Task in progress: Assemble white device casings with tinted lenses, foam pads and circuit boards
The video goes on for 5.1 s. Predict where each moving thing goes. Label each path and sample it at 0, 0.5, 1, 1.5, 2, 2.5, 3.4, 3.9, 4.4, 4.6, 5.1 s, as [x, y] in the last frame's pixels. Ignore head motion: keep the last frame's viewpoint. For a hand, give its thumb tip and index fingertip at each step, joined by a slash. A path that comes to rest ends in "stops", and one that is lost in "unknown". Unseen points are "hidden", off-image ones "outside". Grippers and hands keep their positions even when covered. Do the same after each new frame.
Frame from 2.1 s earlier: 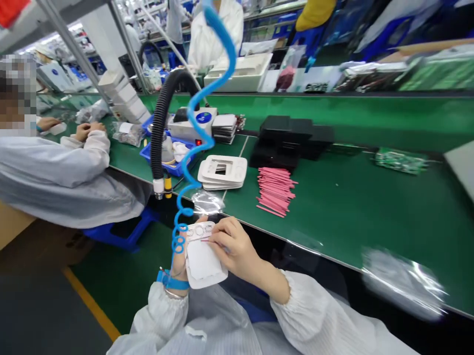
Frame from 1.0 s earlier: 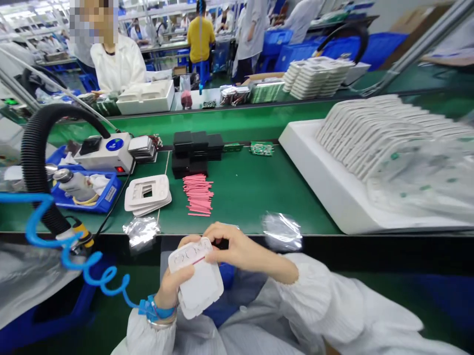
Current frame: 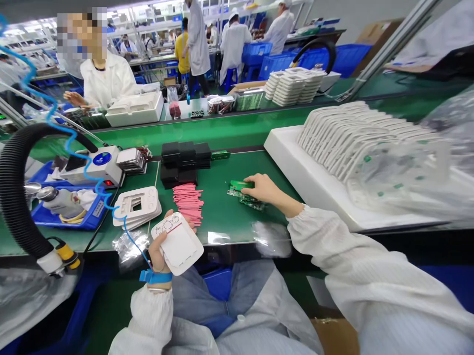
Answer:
white device casing with display: [178, 243] [182, 273] [197, 280] [211, 301] [193, 254] [195, 250] [200, 253] [201, 252] [199, 250] [200, 252] [221, 296]
pink foam strip: [175, 228] [181, 251] hidden hidden hidden hidden hidden hidden hidden hidden hidden
small green circuit board: hidden [216, 221] [192, 260] [205, 273] [176, 247] [182, 243] [185, 249] [186, 250] [184, 249] [184, 251] [198, 271]
left hand: [168, 232]/[170, 212] [165, 247]/[179, 231] [167, 247]/[192, 233] [197, 275]/[206, 246] [184, 249]/[180, 235] [187, 253]/[180, 239] [188, 252]/[173, 231] [190, 254]/[174, 233] [189, 254]/[172, 234] [189, 255]/[172, 236] [197, 270]/[200, 250]
right hand: [242, 190]/[243, 184] [221, 224]/[221, 227] [200, 260]/[192, 253] [203, 273]/[198, 269] [208, 279]/[198, 287] [197, 263]/[204, 263] [202, 262]/[202, 273] [203, 263]/[202, 273] [203, 261]/[202, 273] [202, 262]/[201, 274] [223, 258]/[204, 264]

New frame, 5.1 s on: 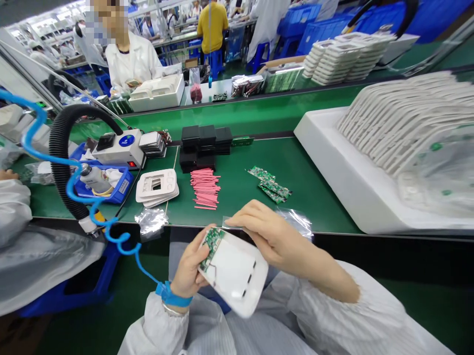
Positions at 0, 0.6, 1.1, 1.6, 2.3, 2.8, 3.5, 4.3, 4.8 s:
white device casing with display: [233, 270] [211, 227] [199, 222] [206, 226] [210, 231] [214, 233] [217, 235] hidden [246, 95]
small green circuit board: [212, 247] hidden hidden hidden hidden hidden hidden [226, 70] [245, 90]
left hand: [211, 245]/[215, 229] [205, 240]/[204, 226] [196, 233]/[188, 221] [201, 239]/[196, 229] [204, 242]/[201, 230] [209, 244]/[205, 231] [211, 244]/[207, 232] [192, 212]/[187, 195] [186, 209]/[193, 208]
right hand: [238, 234]/[218, 238] [228, 249]/[228, 250] [231, 241]/[236, 248] [219, 236]/[231, 244] [229, 225]/[229, 228] [227, 221]/[227, 223] [233, 217]/[233, 212] [253, 156]/[257, 164] [252, 111]/[253, 111]

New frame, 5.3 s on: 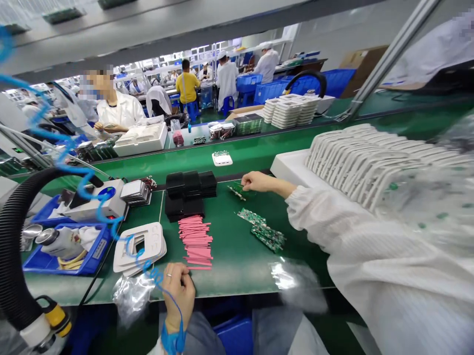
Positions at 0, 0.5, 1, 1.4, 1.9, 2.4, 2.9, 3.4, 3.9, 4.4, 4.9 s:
long green circuit board: [237, 193] [262, 201] stops
dark tinted lens: hidden hidden hidden hidden [221, 331] [221, 331] [223, 338] [225, 334] [229, 335] [183, 307] [221, 328]
left hand: [179, 274]/[189, 277] [180, 278]/[190, 282] [178, 281]/[187, 284] [171, 278]/[182, 256] outside/[219, 300] [214, 354]/[212, 297] outside/[212, 302] outside/[215, 303] outside/[218, 306] [187, 323]/[176, 286] outside/[207, 287]
right hand: [243, 191]/[243, 189] [266, 237]/[250, 221] [192, 217]/[188, 205] [194, 252]/[184, 245] [204, 326]/[202, 294] [221, 302]/[217, 289] [231, 300]/[231, 312] [235, 300]/[235, 316] [230, 298]/[235, 308] [235, 305]/[243, 307] [234, 330]/[222, 293]

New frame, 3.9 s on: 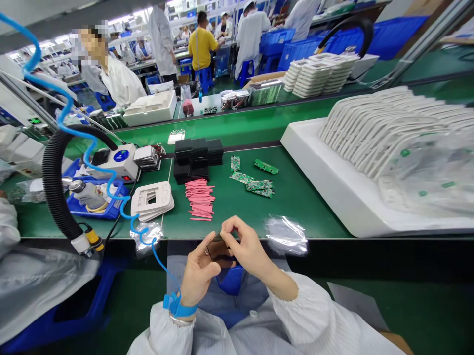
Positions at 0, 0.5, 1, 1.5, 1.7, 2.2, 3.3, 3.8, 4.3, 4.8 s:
dark tinted lens: [221, 251] [187, 234] [216, 249] [226, 254] [225, 255] [225, 253] [239, 247] [242, 266] [238, 258] [207, 239]
white casing frame with window: [151, 197] [151, 197] [151, 197] [151, 197] [151, 197] [151, 197] [150, 197] [194, 235] [206, 258] [202, 237]
left hand: [219, 264]/[214, 233] [190, 243]/[182, 222] [229, 267]/[207, 224] [210, 240]/[212, 238] [209, 240]/[215, 240] [211, 241]/[218, 230] [159, 205]/[159, 200] [171, 230]/[181, 239] [193, 257]/[221, 243] [184, 239]/[206, 218]
right hand: [225, 232]/[228, 237] [228, 235]/[234, 236] [225, 251]/[218, 229] [233, 261]/[214, 240] [231, 265]/[214, 243] [227, 259]/[214, 238] [243, 241]/[232, 226] [251, 258]/[221, 240] [239, 253]/[223, 240] [201, 242]/[208, 225]

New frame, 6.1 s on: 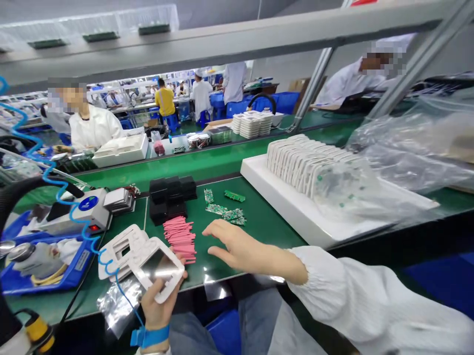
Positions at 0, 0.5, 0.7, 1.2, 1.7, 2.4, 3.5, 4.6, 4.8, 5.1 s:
dark tinted lens: [159, 268] [160, 270] [158, 270] [155, 268] [155, 267] [157, 277] [173, 286] [170, 291] [176, 287] [177, 280]
white casing frame with window: [157, 267] [147, 272] [145, 271] [140, 267] [147, 267] [155, 279] [172, 290] [169, 297] [174, 291] [175, 285]
stack of white backlight pads: [118, 198] [118, 198] [113, 201] [107, 171] [147, 163] [213, 232] [212, 238] stops
white backlight pad with wires: hidden hidden hidden hidden hidden hidden [229, 268] [219, 225] [215, 238] [214, 229]
right hand: [210, 247]/[201, 239] [117, 212]/[117, 194] [112, 205]/[116, 197] [102, 184]/[111, 174] [145, 183]/[146, 169] [218, 245]/[208, 226] [231, 286]/[231, 260] [222, 235]/[222, 219] [219, 253]/[218, 231] [216, 247]/[217, 226]

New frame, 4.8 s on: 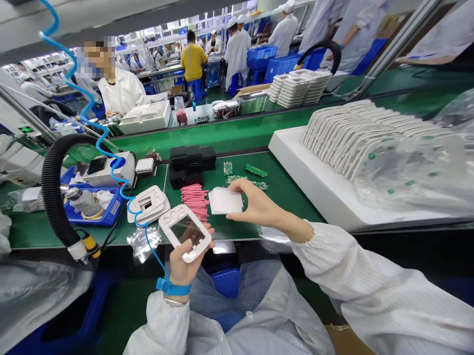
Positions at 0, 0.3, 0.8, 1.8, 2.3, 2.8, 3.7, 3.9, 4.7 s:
dark tinted lens: [187, 234] [189, 229] [185, 234] [165, 241] [189, 249] [170, 280] [62, 323] [89, 290] [185, 269]
white casing frame with window: [186, 233] [187, 229] [185, 234] [167, 242] [190, 249] [170, 275] [59, 325] [86, 291] [184, 266]
white backlight pad with wires: [227, 201] [228, 195] [208, 240] [186, 249] [205, 273] [175, 313] [109, 280] [133, 303] [235, 252]
left hand: [193, 238]/[199, 223] [193, 231]/[200, 221] [193, 245]/[204, 228] [172, 258]/[186, 226] [185, 268]/[209, 251] [148, 292]/[181, 273] outside/[65, 304] [61, 312]/[94, 274] [159, 270]/[205, 257]
right hand: [229, 214]/[232, 195] [228, 210]/[231, 192] [211, 256]/[210, 226] unknown

